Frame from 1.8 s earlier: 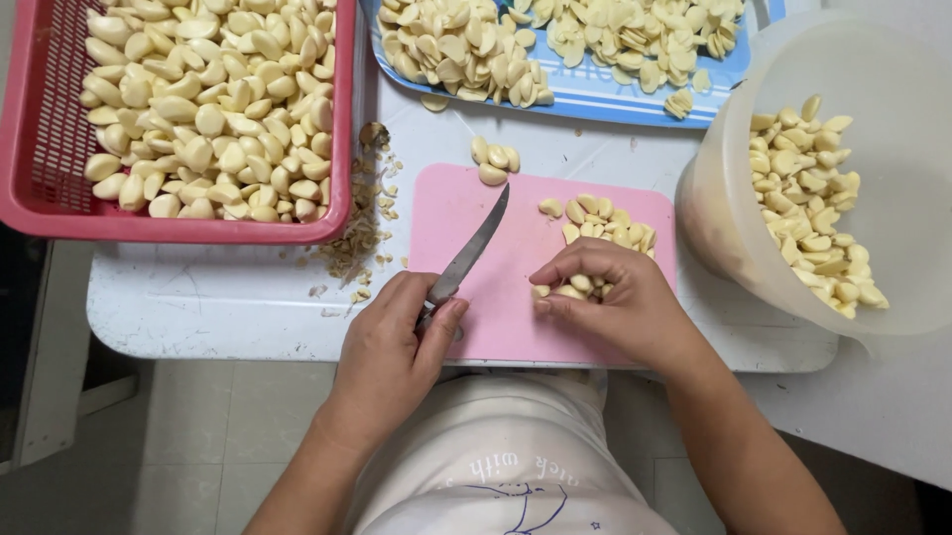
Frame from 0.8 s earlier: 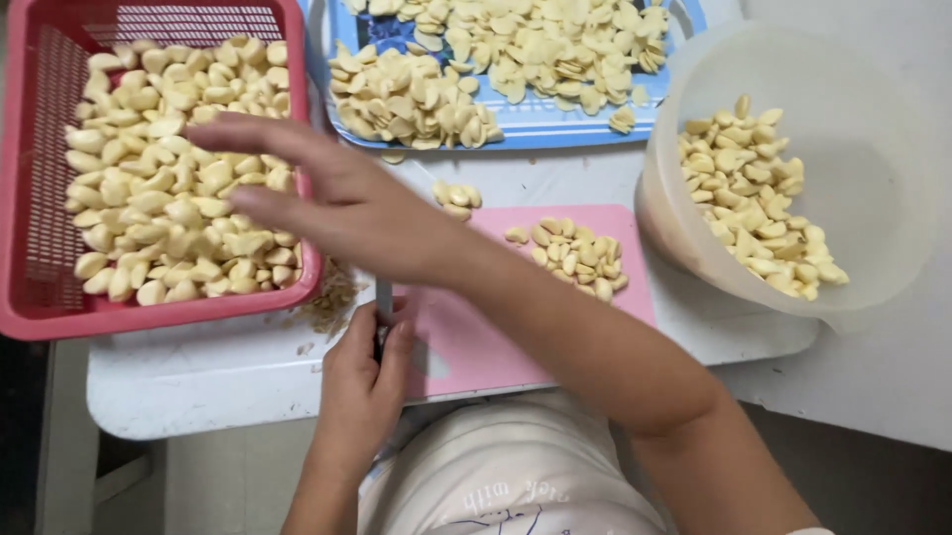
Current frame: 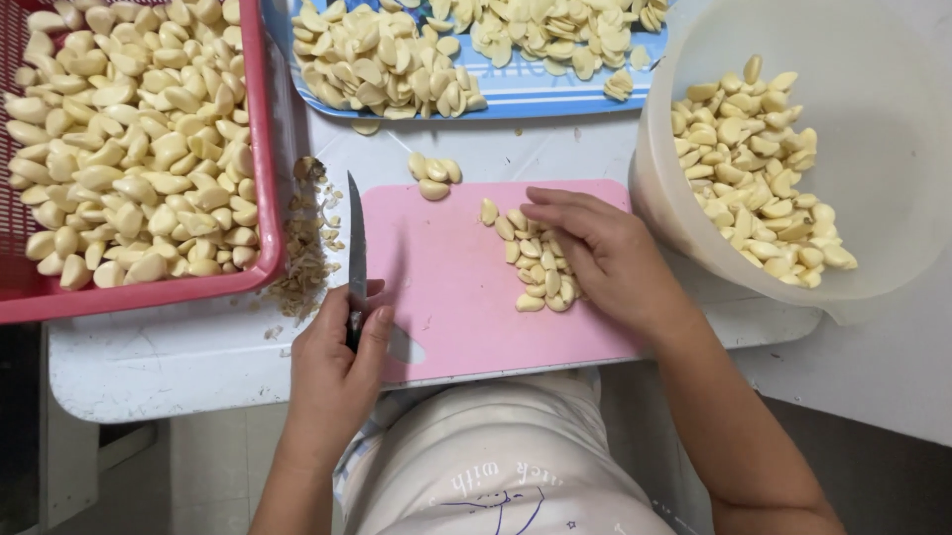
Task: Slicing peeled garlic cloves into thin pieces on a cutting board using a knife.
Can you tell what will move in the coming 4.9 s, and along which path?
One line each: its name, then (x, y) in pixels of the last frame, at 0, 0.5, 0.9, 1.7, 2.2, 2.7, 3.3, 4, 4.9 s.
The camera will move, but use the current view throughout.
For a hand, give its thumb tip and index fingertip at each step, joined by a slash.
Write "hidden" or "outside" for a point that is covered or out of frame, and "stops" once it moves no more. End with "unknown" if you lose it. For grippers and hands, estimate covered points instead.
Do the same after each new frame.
small paring knife: (357, 256) (397, 266) (512, 271) (483, 292) (370, 278) (359, 270) (416, 265) (472, 264) (542, 277)
peeled garlic clove: (528, 302) (524, 302) (507, 304) (476, 316) (416, 222) (498, 149) stops
peeled garlic clove: hidden hidden hidden hidden hidden (555, 301) (555, 301) (555, 298) (534, 310)
left hand: (383, 311)/(381, 304) (405, 318)/(408, 311) (497, 319)/(478, 332) (466, 329)/(440, 350) (366, 319)/(339, 366) (349, 300)/(318, 350) (415, 315)/(413, 318) (461, 300)/(455, 318) (521, 314)/(504, 332)
right hand: (555, 230)/(523, 209) (534, 303)/(536, 263) (499, 321)/(543, 241) (472, 328)/(506, 232) (410, 224)/(399, 199) (574, 274)/(578, 262) (587, 281)/(571, 263) (564, 315)/(559, 285) (534, 318)/(532, 307)

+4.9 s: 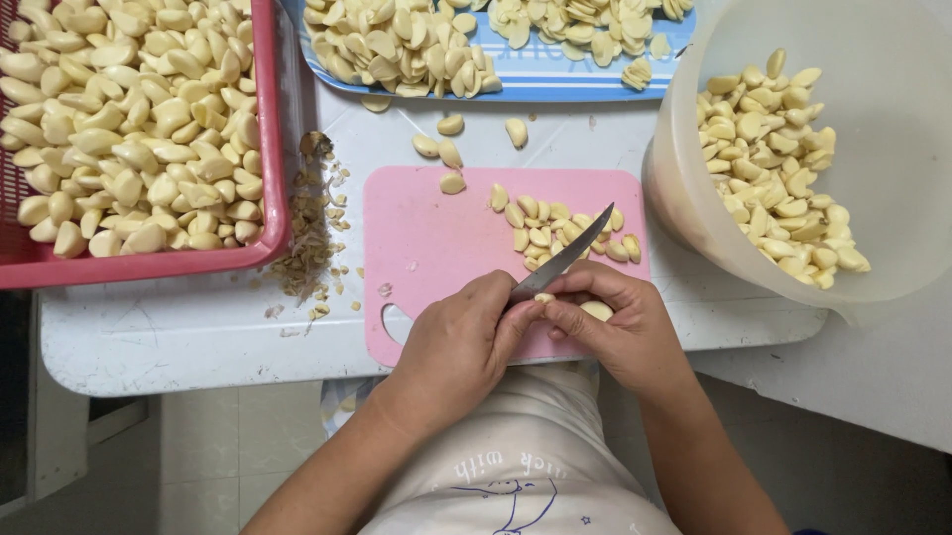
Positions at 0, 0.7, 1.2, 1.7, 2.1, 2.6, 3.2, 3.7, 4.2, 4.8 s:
small paring knife: (556, 265) (530, 289) (401, 261) (370, 252) (356, 249) (353, 250) (352, 256) (354, 252) (352, 256) (333, 253)
peeled garlic clove: (544, 299) (511, 312) hidden hidden hidden hidden hidden hidden hidden hidden
thin garlic slice: (375, 103) (375, 103) (375, 103) (375, 103) (375, 103) (375, 103) hidden hidden (449, 25) hidden
left hand: (534, 301)/(514, 319) (504, 319)/(468, 342) (386, 300)/(355, 346) (362, 293)/(333, 337) (349, 289)/(322, 334) (346, 292)/(318, 337) (344, 297)/(320, 340) (346, 298)/(320, 337) (346, 297)/(314, 341) (335, 284)/(308, 319)
right hand: (545, 306)/(544, 295) (518, 318)/(496, 294) (464, 157)/(445, 143) (482, 171)/(443, 151) (482, 147)/(478, 137) (450, 161)/(413, 141) (398, 145)/(375, 122) (384, 148)/(378, 141) (461, 34)/(437, 19) (514, 218)/(512, 206)

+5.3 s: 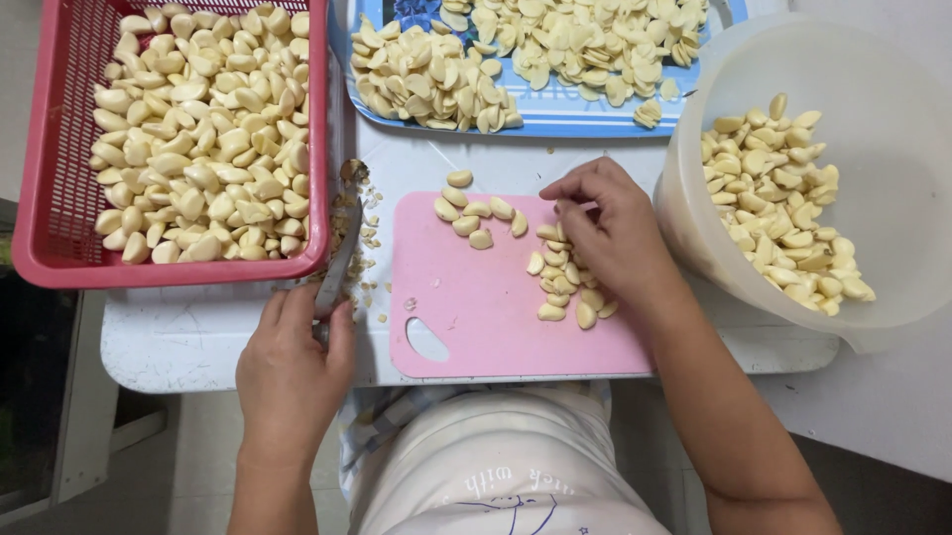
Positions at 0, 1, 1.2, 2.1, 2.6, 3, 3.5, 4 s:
small paring knife: (338, 265) (502, 263) (456, 250) (417, 264) (412, 265) (416, 264) (458, 217) (507, 197)
peeled garlic clove: hidden (529, 264) (500, 207) (535, 144) (532, 143) (530, 142) stops
left hand: (341, 310)/(324, 300) (480, 289)/(478, 304) (444, 287)/(448, 300) (408, 300)/(407, 310) (401, 304)/(403, 309) (402, 304)/(404, 310) (452, 248)/(441, 232) (480, 232)/(477, 234)
right hand: (565, 202)/(542, 197) (532, 272)/(524, 246) (499, 218)/(494, 191) (501, 206)/(496, 196) (503, 174)/(489, 162) (534, 166)/(531, 160) (540, 152)/(541, 146) (535, 144)/(540, 143)

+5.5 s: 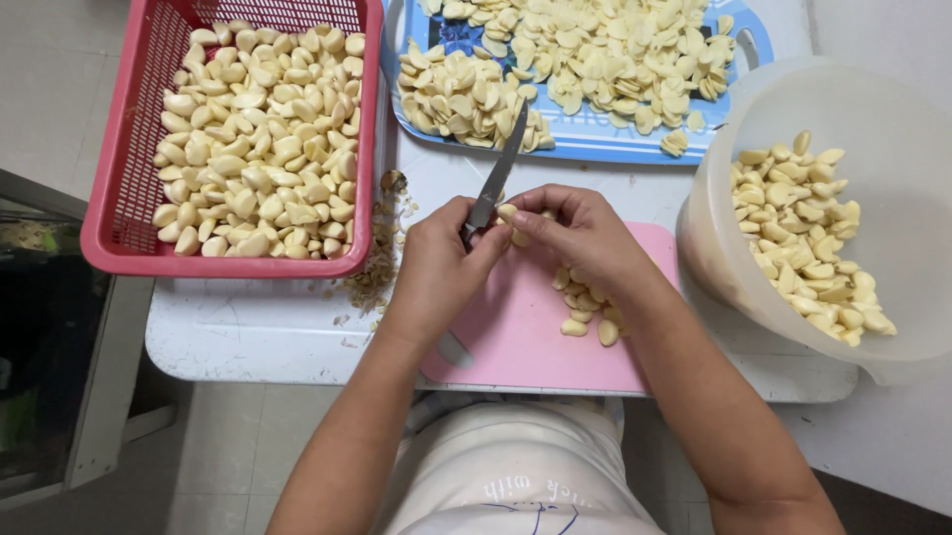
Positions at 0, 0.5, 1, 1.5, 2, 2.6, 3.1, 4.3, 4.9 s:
small paring knife: (494, 181) (502, 180) (518, 188) (521, 183) (447, 190) (436, 225) (432, 228) (442, 267) (457, 274)
left hand: (504, 229)/(494, 225) (495, 231)/(489, 217) (497, 225)/(495, 215) (503, 229)/(498, 210) (445, 240)/(432, 230) (434, 266)/(423, 262) (431, 272)/(419, 267) (439, 305)/(425, 318) (447, 313)/(429, 326)
right hand: (505, 218)/(496, 213) (520, 211)/(522, 202) (528, 223)/(529, 211) (525, 224)/(529, 213) (526, 214)/(507, 204) (517, 197)/(491, 187) (517, 207)/(495, 206) (445, 290)/(438, 266) (459, 283)/(442, 262)

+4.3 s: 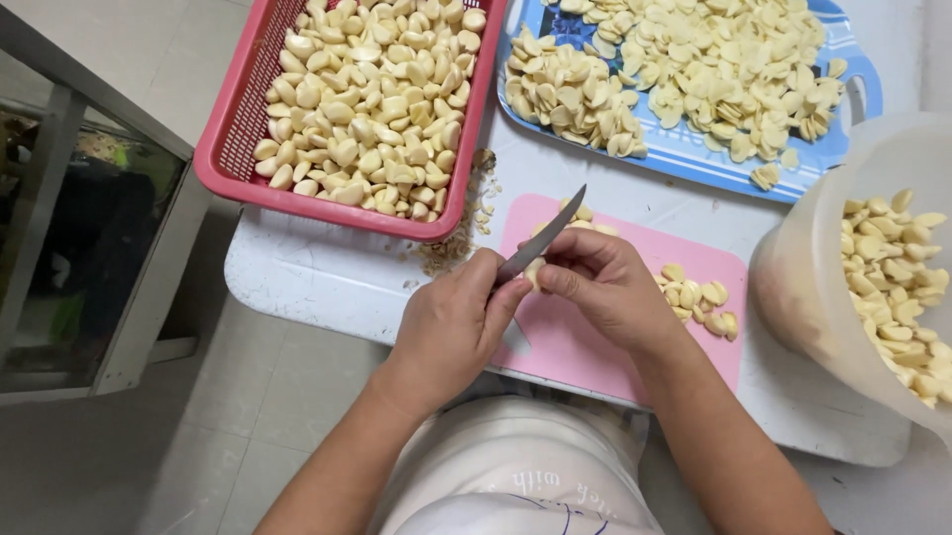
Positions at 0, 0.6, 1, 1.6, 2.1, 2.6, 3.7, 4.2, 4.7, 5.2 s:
small paring knife: (533, 247) (545, 257) (544, 270) (459, 254) (463, 248) (522, 251) (565, 319) (523, 296) (527, 302) (529, 305)
peeled garlic clove: (534, 272) (539, 287) (539, 296) (574, 212) hidden hidden hidden hidden hidden hidden
peeled garlic clove: hidden hidden hidden hidden hidden (659, 281) (590, 303) hidden hidden hidden
left hand: (525, 283)/(502, 293) (531, 292)/(503, 303) (533, 292)/(516, 334) (442, 283)/(437, 269) (462, 286)/(434, 291) (498, 304)/(508, 252) (502, 393)/(547, 325) (474, 385)/(498, 314) (482, 380)/(504, 314) (482, 379)/(503, 307)
right hand: (528, 270)/(521, 246) (541, 267)/(524, 244) (540, 271)/(524, 245) (582, 211)/(577, 196) (637, 259)/(639, 252) (663, 290)/(659, 268) (596, 311)/(598, 315) (665, 335)/(662, 317) (674, 319)/(654, 297) (654, 313)/(651, 300)

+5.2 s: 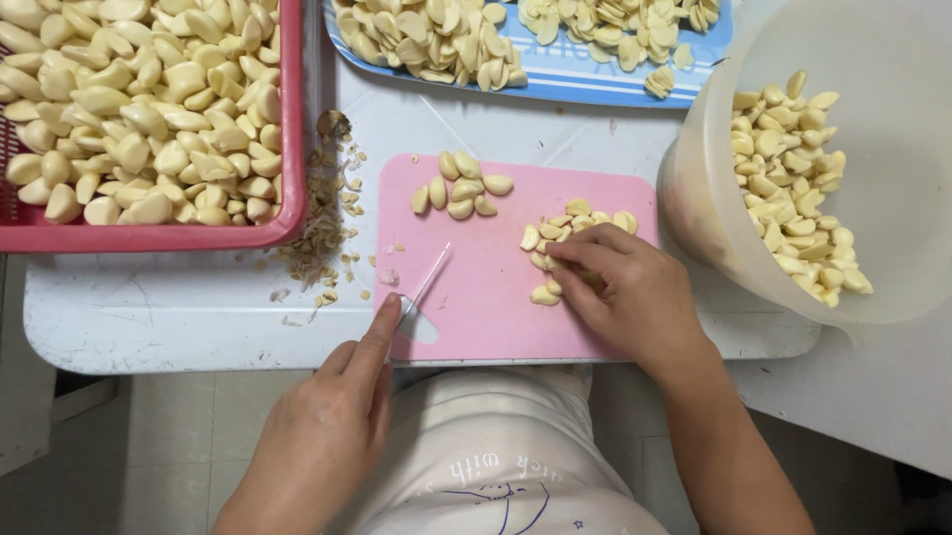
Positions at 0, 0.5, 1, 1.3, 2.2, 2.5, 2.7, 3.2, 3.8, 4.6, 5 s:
small paring knife: (421, 288) (440, 290) (456, 301) (457, 302) (391, 298) (377, 286) (393, 288) (414, 289) (417, 293) (443, 299) (449, 304)
peeled garlic clove: hidden (484, 279) (480, 271) (481, 273) (495, 179) stops
small peeled garlic clove: hidden hidden hidden hidden hidden hidden hidden (498, 267) (477, 269) (477, 268) (469, 273)
left hand: (386, 383)/(392, 298) (406, 385)/(423, 315) (426, 398)/(441, 325) (418, 411)/(443, 327) (367, 380)/(379, 317) (356, 374)/(364, 309) (369, 383)/(377, 318) (388, 377)/(398, 315) (390, 380)/(401, 318) (414, 388)/(426, 330) (420, 391)/(432, 330)
right hand: (556, 268)/(551, 254) (487, 285)/(488, 272) (488, 278)/(487, 269) (489, 276)/(486, 269) (523, 175)/(519, 159) (558, 239)/(541, 216) (553, 242)/(545, 235) (503, 276)/(501, 258) (519, 261)/(510, 233) (478, 277)/(472, 265) (471, 279)/(478, 275)

